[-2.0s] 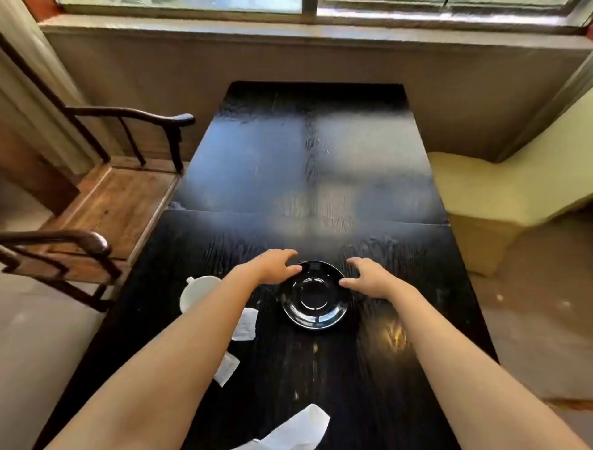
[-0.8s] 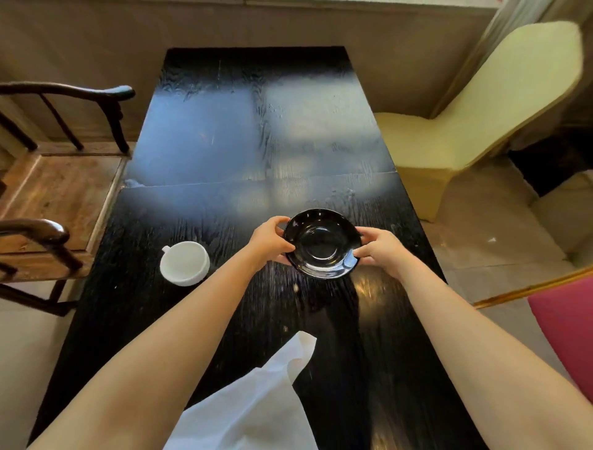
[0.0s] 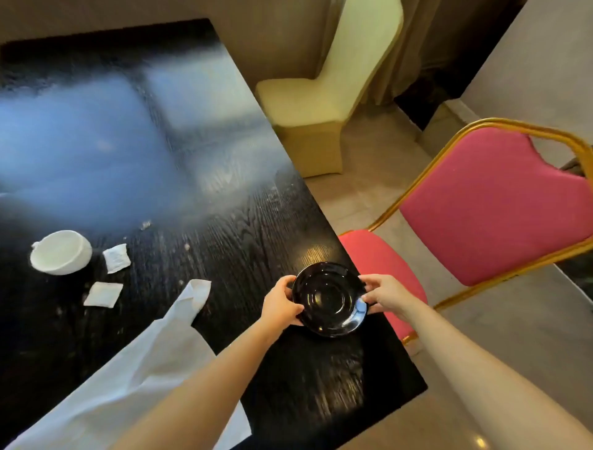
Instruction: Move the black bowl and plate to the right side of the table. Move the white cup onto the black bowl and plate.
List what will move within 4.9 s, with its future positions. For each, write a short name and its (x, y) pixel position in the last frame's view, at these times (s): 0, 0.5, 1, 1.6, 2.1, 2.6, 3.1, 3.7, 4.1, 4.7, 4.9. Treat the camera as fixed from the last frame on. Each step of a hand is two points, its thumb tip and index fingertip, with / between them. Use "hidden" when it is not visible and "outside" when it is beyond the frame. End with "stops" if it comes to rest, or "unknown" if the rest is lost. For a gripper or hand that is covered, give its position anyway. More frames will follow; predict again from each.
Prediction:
white cup: (61, 252) (61, 252) (61, 252) (61, 252) (61, 252) (61, 252) (68, 252) (59, 227) (188, 219) (353, 297) (342, 298)
left hand: (302, 306)/(297, 275) (311, 317)/(306, 287) (293, 293)/(283, 277) (123, 288)/(126, 287) outside/(12, 299) (22, 275)/(23, 259) (39, 248)/(48, 244) (27, 227)/(37, 219) (158, 208)/(164, 203) (325, 277)/(331, 275) (318, 279)/(322, 275)
right hand: (366, 306)/(355, 281) (374, 310)/(362, 286) (368, 290)/(362, 271) (242, 244)/(234, 235) (106, 248)/(105, 242) (98, 256)/(93, 242) (85, 260)/(81, 243) (69, 246)/(55, 214) (189, 249)/(195, 200) (359, 329)/(365, 286) (346, 329)/(353, 291)

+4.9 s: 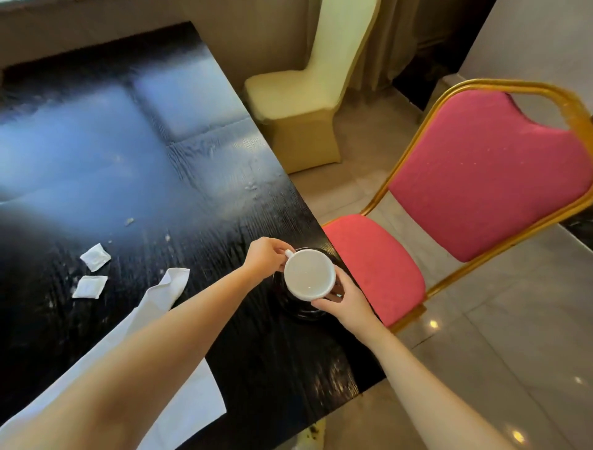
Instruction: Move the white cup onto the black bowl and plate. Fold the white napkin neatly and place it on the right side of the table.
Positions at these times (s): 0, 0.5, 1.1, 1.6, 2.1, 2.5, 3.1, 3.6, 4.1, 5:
white cloth napkin: (153, 380) (153, 380) (153, 380) (153, 380) (153, 380) (134, 399) (47, 416) outside outside (8, 259)
left hand: (288, 258)/(292, 254) (289, 254)/(295, 252) (289, 256)/(294, 245) (225, 257)/(227, 246) (52, 405)/(51, 372) outside/(78, 449) outside unknown
right hand: (312, 304)/(320, 266) (308, 297)/(320, 262) (318, 301)/(336, 262) (309, 263)/(302, 228) (164, 358)/(179, 318) (182, 391)/(199, 372) outside/(6, 343) outside outside (39, 86)/(55, 90)

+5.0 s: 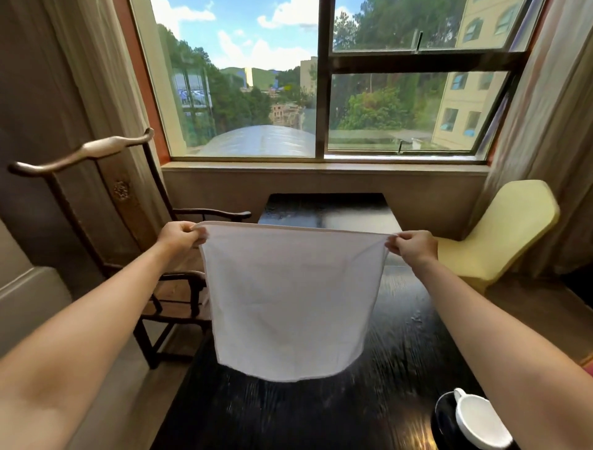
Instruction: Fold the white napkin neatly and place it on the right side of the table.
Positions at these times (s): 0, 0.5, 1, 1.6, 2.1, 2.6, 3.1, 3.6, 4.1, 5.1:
white cloth napkin: (292, 299) (305, 302) (307, 401) (306, 395) (311, 411) (312, 420) (313, 420) (311, 413) (312, 403) (306, 381)
left hand: (207, 228)/(207, 233) (211, 304)/(218, 304) outside (220, 373)/(216, 373) (234, 356)/(237, 357) (237, 349)/(238, 361) (279, 370)/(275, 358) (258, 371)/(246, 355) (257, 404)/(247, 381) (230, 384)/(234, 386)
right hand: (391, 239)/(390, 240) (412, 313)/(412, 307) outside (389, 358)/(386, 366) (369, 336)/(368, 347) (369, 337)/(374, 348) (291, 367)/(290, 356) (346, 359)/(351, 346) (329, 403)/(331, 383) (375, 375)/(375, 380)

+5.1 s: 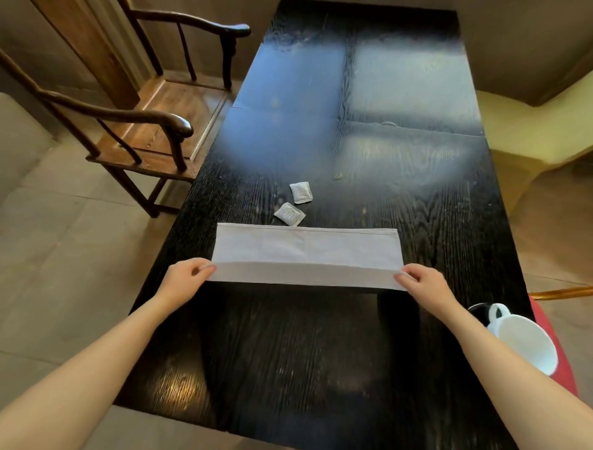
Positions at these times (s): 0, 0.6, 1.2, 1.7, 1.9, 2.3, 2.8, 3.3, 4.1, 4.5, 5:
white cloth napkin: (308, 257) (308, 245) (309, 248) (307, 246) (307, 251) (308, 253) (302, 255) (306, 267) (304, 267) (304, 270) (300, 274)
left hand: (213, 267)/(218, 268) (224, 220)/(225, 232) (271, 247)/(268, 229) (259, 253)/(248, 225) (245, 271)/(250, 236) (226, 252)/(241, 231) (212, 234)/(213, 231) (227, 254)/(225, 246) (292, 255)/(291, 241) (290, 273)/(288, 250) (263, 267)/(247, 253)
right hand: (397, 276)/(395, 280) (395, 227)/(396, 238) (285, 251)/(285, 235) (361, 251)/(367, 226) (372, 272)/(374, 235) (392, 273)/(386, 247) (399, 251)/(396, 251) (389, 263)/(388, 256) (319, 265)/(321, 251) (314, 273)/(315, 251) (308, 286)/(317, 263)

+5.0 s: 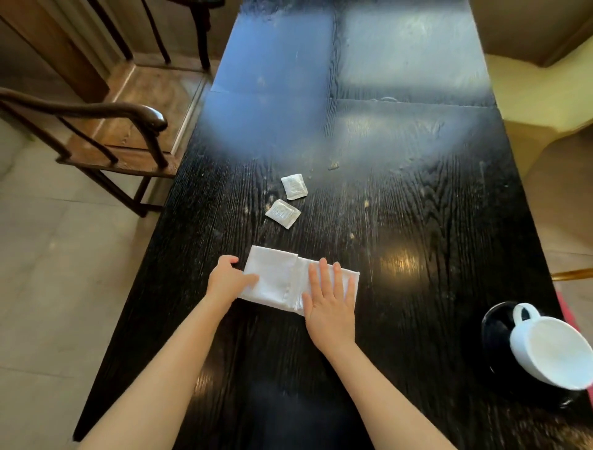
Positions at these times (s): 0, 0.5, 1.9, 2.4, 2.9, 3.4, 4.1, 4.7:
white cloth napkin: (298, 281) (300, 279) (328, 284) (380, 229) (552, 215) outside (551, 191) (498, 231)
left hand: (256, 277)/(238, 261) (269, 264)/(270, 251) (333, 268)/(326, 264) (374, 182)/(367, 204) outside/(562, 196) outside (552, 136)/(538, 155) (494, 237)/(485, 219)
right hand: (308, 295)/(316, 267) (308, 297)/(317, 265) (352, 268)/(355, 259) (432, 184)/(415, 202) outside outside outside (535, 238)/(521, 228)

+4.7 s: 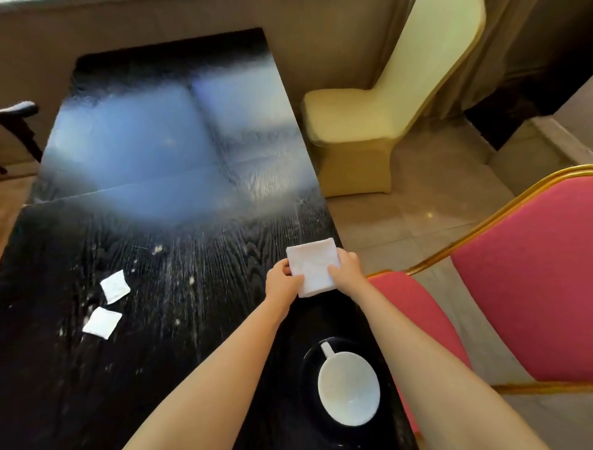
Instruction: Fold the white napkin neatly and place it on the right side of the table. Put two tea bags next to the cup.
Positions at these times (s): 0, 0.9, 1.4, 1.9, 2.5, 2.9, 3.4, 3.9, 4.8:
white tea bag: (102, 323) (102, 323) (102, 323) (99, 320) (43, 352) (47, 362) (61, 349) (79, 334) outside
white tea bag: (115, 287) (115, 287) (115, 287) (115, 287) (115, 287) (112, 286) (62, 343) (84, 328) outside
left hand: (299, 280)/(295, 263) (201, 299)/(190, 272) (85, 356)/(59, 338) (81, 361)/(70, 344) (26, 337)/(38, 320) (22, 353)/(39, 336) (32, 333)/(60, 315) (60, 322)/(67, 298) outside
right hand: (335, 268)/(330, 259) (256, 268)/(257, 250) (150, 329)/(164, 293) (111, 334)/(114, 324) (51, 339)/(51, 348) (104, 297)/(120, 286) (63, 338)/(51, 354) (94, 324)/(94, 325) outside

